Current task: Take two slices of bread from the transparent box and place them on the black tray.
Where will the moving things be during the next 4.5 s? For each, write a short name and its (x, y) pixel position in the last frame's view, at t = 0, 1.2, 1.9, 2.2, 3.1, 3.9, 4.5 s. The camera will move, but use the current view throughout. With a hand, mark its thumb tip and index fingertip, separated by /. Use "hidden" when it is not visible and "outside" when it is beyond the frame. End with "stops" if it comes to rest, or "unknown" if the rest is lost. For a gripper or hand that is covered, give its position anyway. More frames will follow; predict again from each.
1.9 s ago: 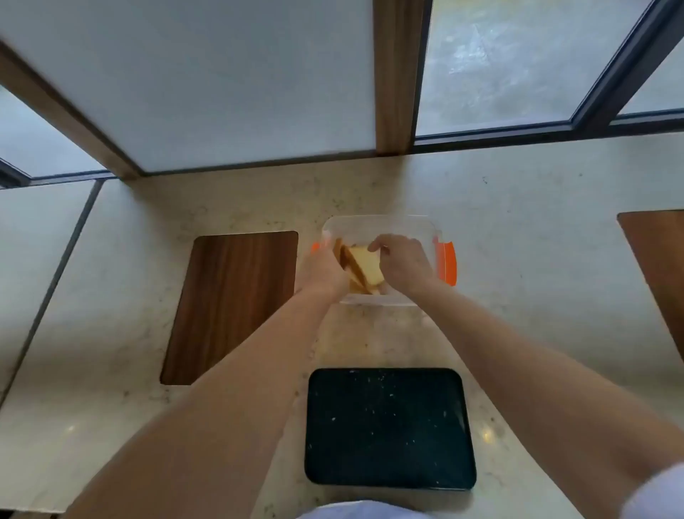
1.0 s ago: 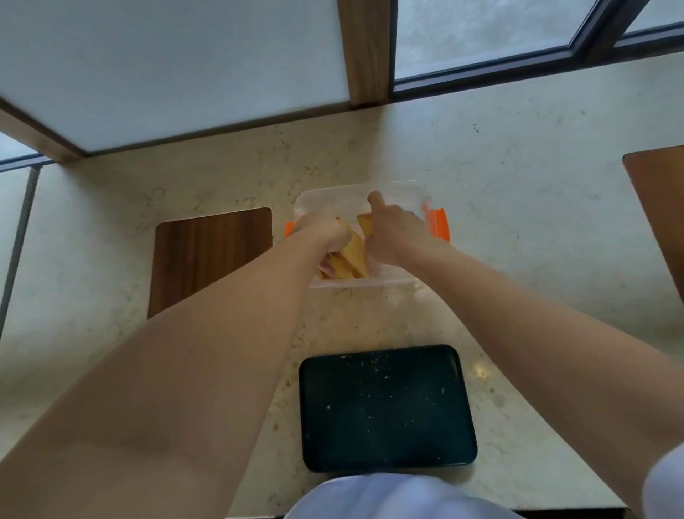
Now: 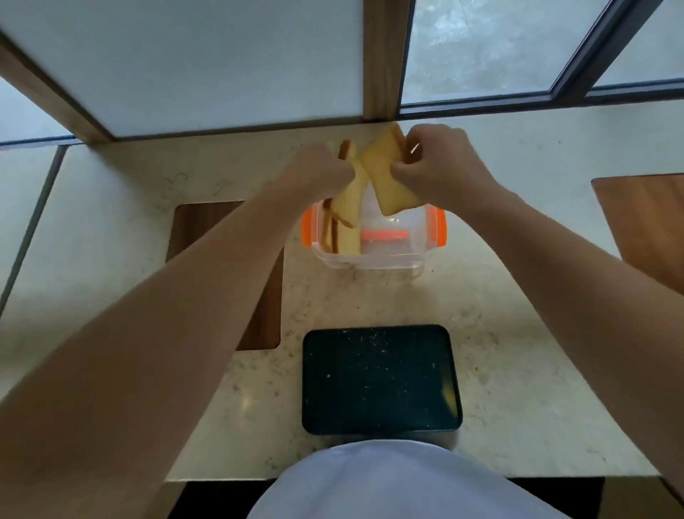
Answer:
slice of bread: (348, 186) (334, 365) (332, 363) (324, 360) (334, 354) stops
slice of bread: (389, 171) (387, 388) (387, 374) (385, 371) (401, 376) (397, 388) (347, 414)
left hand: (343, 169)/(342, 171) (324, 360)/(320, 357) (320, 359)/(316, 353) (311, 351)/(307, 347) (339, 370)/(337, 368) (332, 376)/(333, 377) (330, 418)/(330, 403)
right hand: (400, 164)/(403, 163) (398, 378)/(396, 376) (397, 363)/(394, 362) (394, 360)/(393, 358) (410, 365)/(409, 365) (406, 379)/(405, 375) (374, 397)/(376, 387)

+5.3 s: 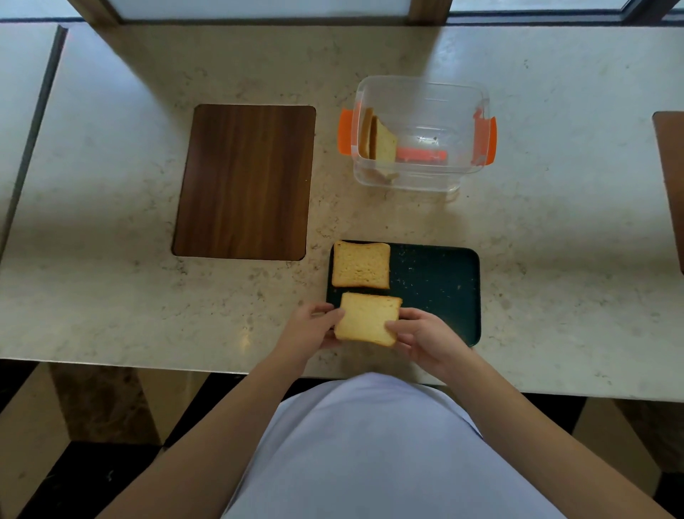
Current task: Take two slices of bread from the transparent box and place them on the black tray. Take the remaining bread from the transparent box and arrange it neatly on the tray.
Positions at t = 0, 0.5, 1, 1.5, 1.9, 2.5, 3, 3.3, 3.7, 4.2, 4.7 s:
slice of bread: (368, 319) (360, 306) (359, 314) stops
slice of bread: (385, 144) (385, 144) (385, 144) (385, 144) (385, 144) (385, 144) (385, 144) (384, 138) (392, 141) (402, 144) (412, 148)
left hand: (341, 313)/(335, 309) (346, 325)/(335, 295) (340, 307)/(327, 295) (347, 287)/(326, 276) (340, 284)/(330, 267) (341, 294)/(332, 283) (365, 112)/(365, 127) (372, 97)/(370, 112) (389, 109)/(387, 108) (399, 117)/(387, 109) (388, 127)/(387, 124)
right hand: (386, 325)/(385, 313) (385, 308)/(387, 295) (385, 295)/(392, 291) (381, 293)/(392, 294) (380, 283)/(388, 273) (378, 293)/(383, 290) (414, 133)/(409, 135) (371, 138)/(388, 147) (382, 146)/(400, 147) (388, 149)/(403, 144) (400, 136)/(413, 148)

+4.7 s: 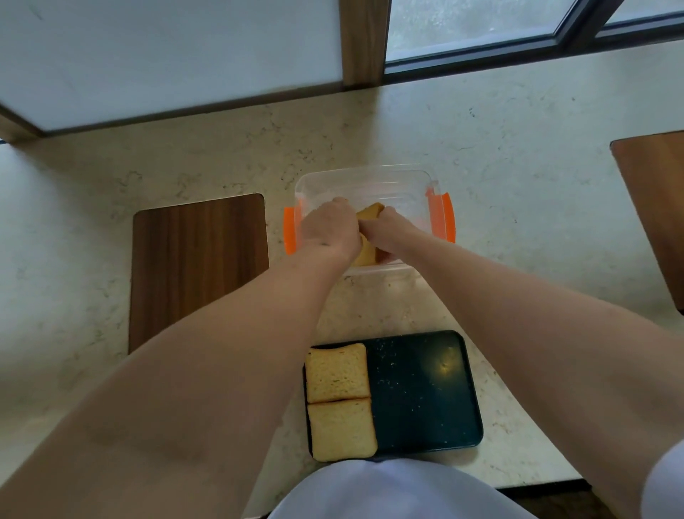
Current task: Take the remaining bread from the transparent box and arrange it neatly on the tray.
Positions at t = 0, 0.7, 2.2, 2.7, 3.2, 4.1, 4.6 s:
slice of bread: (369, 232) (392, 216) (430, 372) (428, 373) (435, 371) (433, 365) (436, 363)
slice of bread: hidden (353, 201) (338, 387) (351, 375) (407, 429) (420, 429) (416, 423)
left hand: (338, 220)/(338, 214) (344, 202)/(339, 188) (329, 405)/(317, 387) (348, 387)/(336, 364) (406, 442)/(395, 388) (420, 442)/(406, 385) (414, 429)/(394, 373)
right hand: (354, 225)/(370, 229) (398, 216)/(395, 204) (433, 360)/(446, 340) (442, 372)/(449, 349) (454, 363)/(465, 353) (455, 370)/(460, 344) (460, 369)/(467, 345)

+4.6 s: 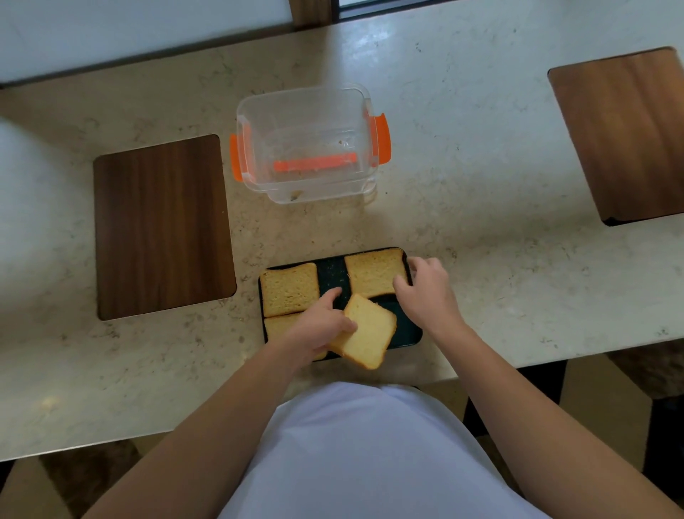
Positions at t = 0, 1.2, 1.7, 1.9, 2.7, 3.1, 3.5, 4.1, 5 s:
slice of bread: (290, 289) (290, 289) (290, 289) (290, 289) (290, 289) (290, 289) (290, 289) (290, 289) (303, 284)
slice of bread: (364, 332) (383, 332) (384, 326) (385, 326) (388, 322) (389, 322) (397, 318) stops
left hand: (356, 328)/(342, 288) (356, 329)/(352, 322) (346, 325)/(347, 321) (355, 339)/(354, 324) (373, 323)/(350, 296) (377, 321)/(357, 297) (328, 330)/(321, 293) (277, 314)/(265, 305) (286, 303)/(285, 296)
right hand: (398, 275)/(408, 259) (412, 327)/(408, 324) (413, 325)/(409, 314) (413, 333)/(405, 324) (405, 319)/(418, 288) (405, 312)/(413, 287) (348, 319)/(339, 280) (322, 303)/(327, 279) (329, 294)/(337, 277)

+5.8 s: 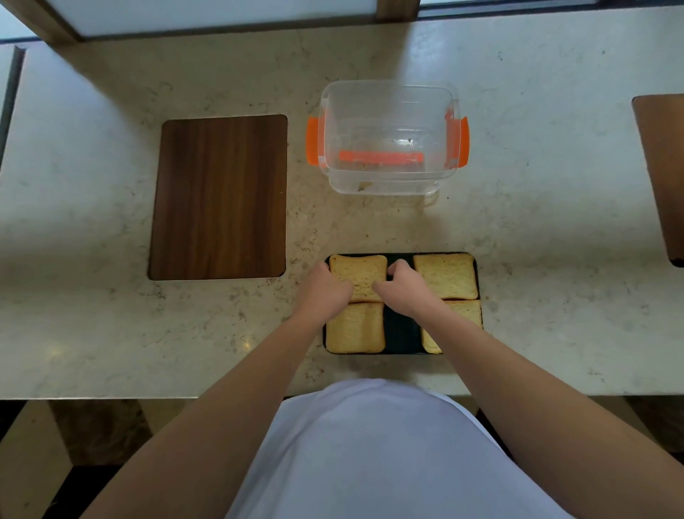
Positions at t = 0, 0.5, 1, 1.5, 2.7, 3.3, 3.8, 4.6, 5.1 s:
left hand: (346, 283)/(333, 274) (344, 280)/(334, 259) (335, 334)/(327, 318) (341, 328)/(339, 323) (353, 300)/(344, 304) (422, 285)/(419, 286) (425, 291)/(423, 286) (425, 285)/(423, 284) (431, 321)/(422, 319)
right hand: (375, 282)/(389, 273) (371, 282)/(383, 252) (381, 320)/(384, 313) (389, 324)/(389, 318) (382, 294)/(389, 281) (464, 289)/(474, 277) (463, 291)/(477, 276) (459, 286)/(467, 276) (485, 331)/(487, 313)

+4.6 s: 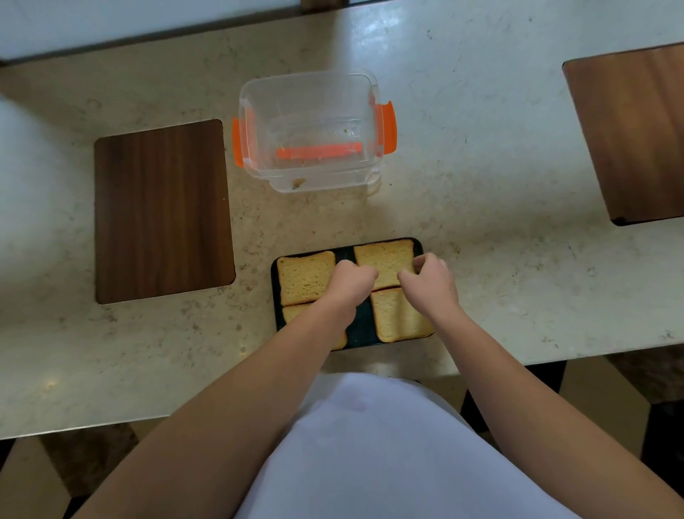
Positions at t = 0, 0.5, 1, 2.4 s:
left hand: (370, 275)/(366, 275) (379, 310)/(373, 309) (388, 325)/(370, 311) (371, 308)/(361, 325)
right hand: (404, 272)/(414, 261) (433, 314)/(436, 295) (422, 316)/(433, 297) (412, 306)/(412, 297)

